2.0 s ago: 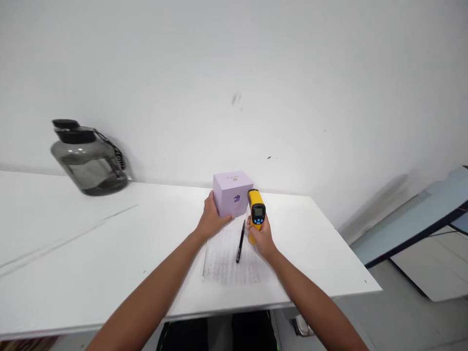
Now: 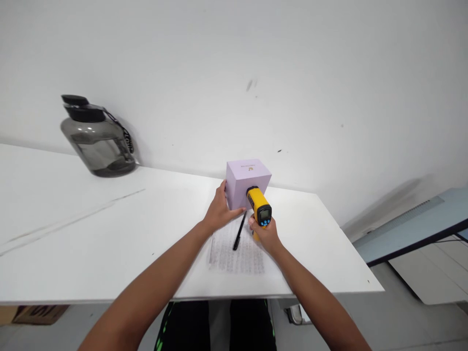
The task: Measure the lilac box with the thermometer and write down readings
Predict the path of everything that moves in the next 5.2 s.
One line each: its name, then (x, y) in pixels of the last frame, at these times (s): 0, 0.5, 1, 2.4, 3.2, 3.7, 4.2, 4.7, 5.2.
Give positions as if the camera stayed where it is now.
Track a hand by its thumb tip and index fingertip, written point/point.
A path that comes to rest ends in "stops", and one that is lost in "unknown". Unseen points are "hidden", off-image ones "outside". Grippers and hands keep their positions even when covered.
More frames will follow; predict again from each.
lilac box: (246, 183) (247, 183) (236, 178) (236, 178) (237, 178) (238, 178) (236, 177) (234, 176) (226, 172)
yellow infrared thermometer: (260, 210) (261, 208) (270, 201) (267, 201) (267, 202) (266, 202) (265, 202) (263, 205) (260, 207)
left hand: (245, 209)/(225, 179) (245, 208)/(225, 179) (240, 201)/(216, 176) stops
right hand: (248, 219)/(252, 220) (249, 218)/(253, 218) (257, 207)/(262, 207) (255, 209)/(261, 209) (255, 208)/(260, 208) (255, 209)/(260, 209) (253, 209)/(259, 209) (252, 210)/(257, 212) (250, 210)/(254, 213)

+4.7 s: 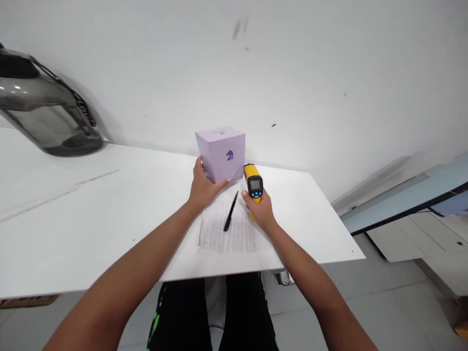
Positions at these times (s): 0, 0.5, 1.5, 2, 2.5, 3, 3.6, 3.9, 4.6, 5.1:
lilac box: (222, 154) (212, 149) (209, 152) (210, 146) (218, 152) (220, 155) (226, 157) (227, 157) (227, 156) (223, 159)
yellow infrared thermometer: (254, 185) (251, 187) (258, 183) (262, 176) (264, 183) stops
black pen: (231, 212) (231, 212) (231, 212) (231, 212) (231, 212) (225, 215) (280, 207) (276, 204) stops
left hand: (230, 181)/(201, 154) (226, 173)/(197, 155) (218, 171)/(189, 154) (221, 172)/(189, 151) (224, 176)/(197, 154) (224, 176)/(200, 155) (227, 179)/(206, 156) (227, 179)/(207, 156) (228, 179)/(207, 156) (227, 184)/(204, 163)
right hand: (242, 191)/(248, 193) (241, 191)/(244, 194) (245, 190)/(250, 189) (252, 190)/(264, 176) (261, 191)/(267, 185) (239, 206)/(230, 208) (260, 194)/(257, 202) (257, 197)/(260, 211) stops

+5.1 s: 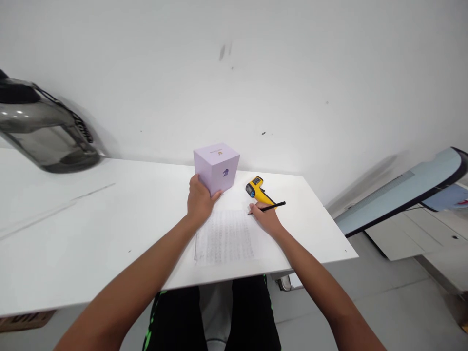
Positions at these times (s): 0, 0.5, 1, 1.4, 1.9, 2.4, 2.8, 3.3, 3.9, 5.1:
lilac box: (216, 168) (217, 170) (218, 170) (217, 170) (217, 170) (219, 171) (218, 172) (225, 172) (225, 171) (216, 166)
yellow infrared thermometer: (258, 191) (258, 191) (258, 191) (258, 191) (258, 191) (258, 191) (252, 188) (258, 182) (249, 191) (254, 185)
black pen: (267, 208) (268, 207) (268, 206) (268, 207) (268, 208) (252, 225) (223, 219) stops
left hand: (221, 191)/(198, 172) (221, 192)/(199, 174) (221, 193)/(199, 174) (221, 192)/(199, 175) (222, 192)/(200, 175) (221, 192)/(197, 172) (221, 192)/(200, 177) (227, 193)/(208, 176) (229, 191)/(208, 176) (221, 186)/(198, 171)
right hand: (250, 204)/(253, 216) (251, 204)/(252, 215) (251, 204)/(252, 216) (252, 203)/(253, 215) (252, 203)/(252, 214) (244, 214)/(241, 212) (253, 196)/(253, 184) (256, 187)/(259, 182) (240, 203)/(241, 194) (248, 199)/(260, 175)

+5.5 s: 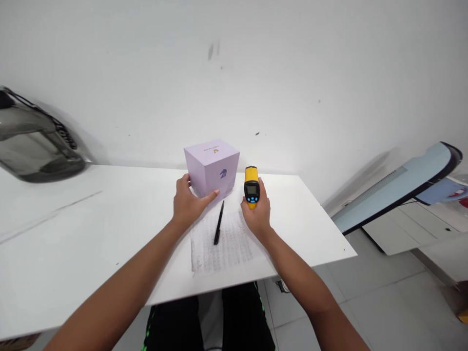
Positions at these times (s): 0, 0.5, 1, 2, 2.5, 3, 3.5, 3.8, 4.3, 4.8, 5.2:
lilac box: (212, 169) (211, 169) (208, 169) (199, 169) (204, 171) (203, 172) (204, 172) (205, 172) (204, 171) (209, 172) (212, 171)
yellow infrared thermometer: (252, 187) (251, 188) (251, 188) (248, 189) (245, 190) stops
black pen: (219, 223) (219, 223) (219, 223) (219, 223) (219, 223) (219, 223) (219, 223) (219, 223) (224, 198) (270, 222) (263, 215)
left hand: (218, 191)/(195, 175) (216, 190)/(193, 175) (214, 189)/(189, 174) (206, 183)/(184, 174) (207, 184)/(187, 177) (206, 183)/(186, 177) (209, 184)/(187, 176) (209, 185)/(188, 176) (209, 184)/(187, 176) (212, 186)/(189, 175) (215, 187)/(192, 175)
right hand: (246, 201)/(258, 177) (246, 202)/(258, 177) (246, 202)/(257, 177) (244, 202)/(255, 178) (243, 201)/(254, 179) (246, 198)/(254, 185) (249, 207)/(252, 189) (239, 207)/(234, 195) (238, 202)/(233, 202) (252, 209)/(249, 210) (250, 202)/(247, 198)

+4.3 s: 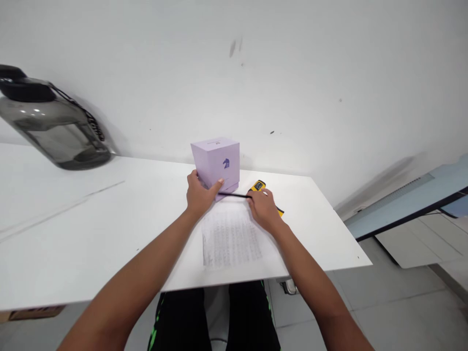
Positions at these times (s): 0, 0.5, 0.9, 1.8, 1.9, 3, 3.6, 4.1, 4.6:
lilac box: (217, 167) (222, 168) (225, 167) stops
black pen: (237, 195) (283, 222) (275, 214) (272, 206) (272, 205) (272, 205) (272, 205) (274, 211) (231, 224)
left hand: (222, 180)/(201, 171) (225, 182)/(203, 170) (228, 184)/(206, 170) (230, 187)/(208, 171) stops
right hand: (249, 199)/(244, 199) (264, 207)/(259, 209) (261, 201)/(258, 197) (255, 204)/(256, 215) (255, 204)/(256, 215) (255, 203)/(257, 215) (256, 203)/(259, 215) (255, 203)/(255, 212) (256, 208)/(250, 196)

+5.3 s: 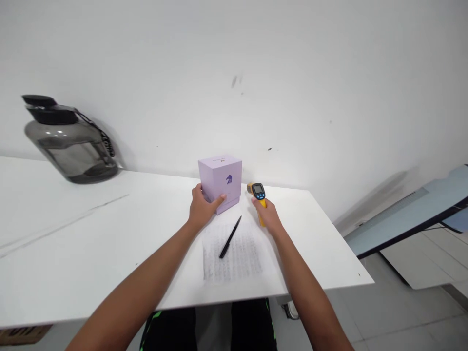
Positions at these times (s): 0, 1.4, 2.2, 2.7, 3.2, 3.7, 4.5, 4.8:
lilac box: (221, 182) (226, 185) (227, 185) (232, 184) (232, 185) (232, 185) (231, 188) (231, 189)
yellow infrared thermometer: (258, 198) (248, 198) (261, 192) stops
left hand: (224, 195)/(206, 184) (226, 200)/(211, 186) (227, 199)/(212, 185) (231, 205)/(207, 178) stops
right hand: (252, 199)/(254, 206) (237, 207)/(241, 204) (251, 200)/(258, 192) (253, 199)/(258, 195) stops

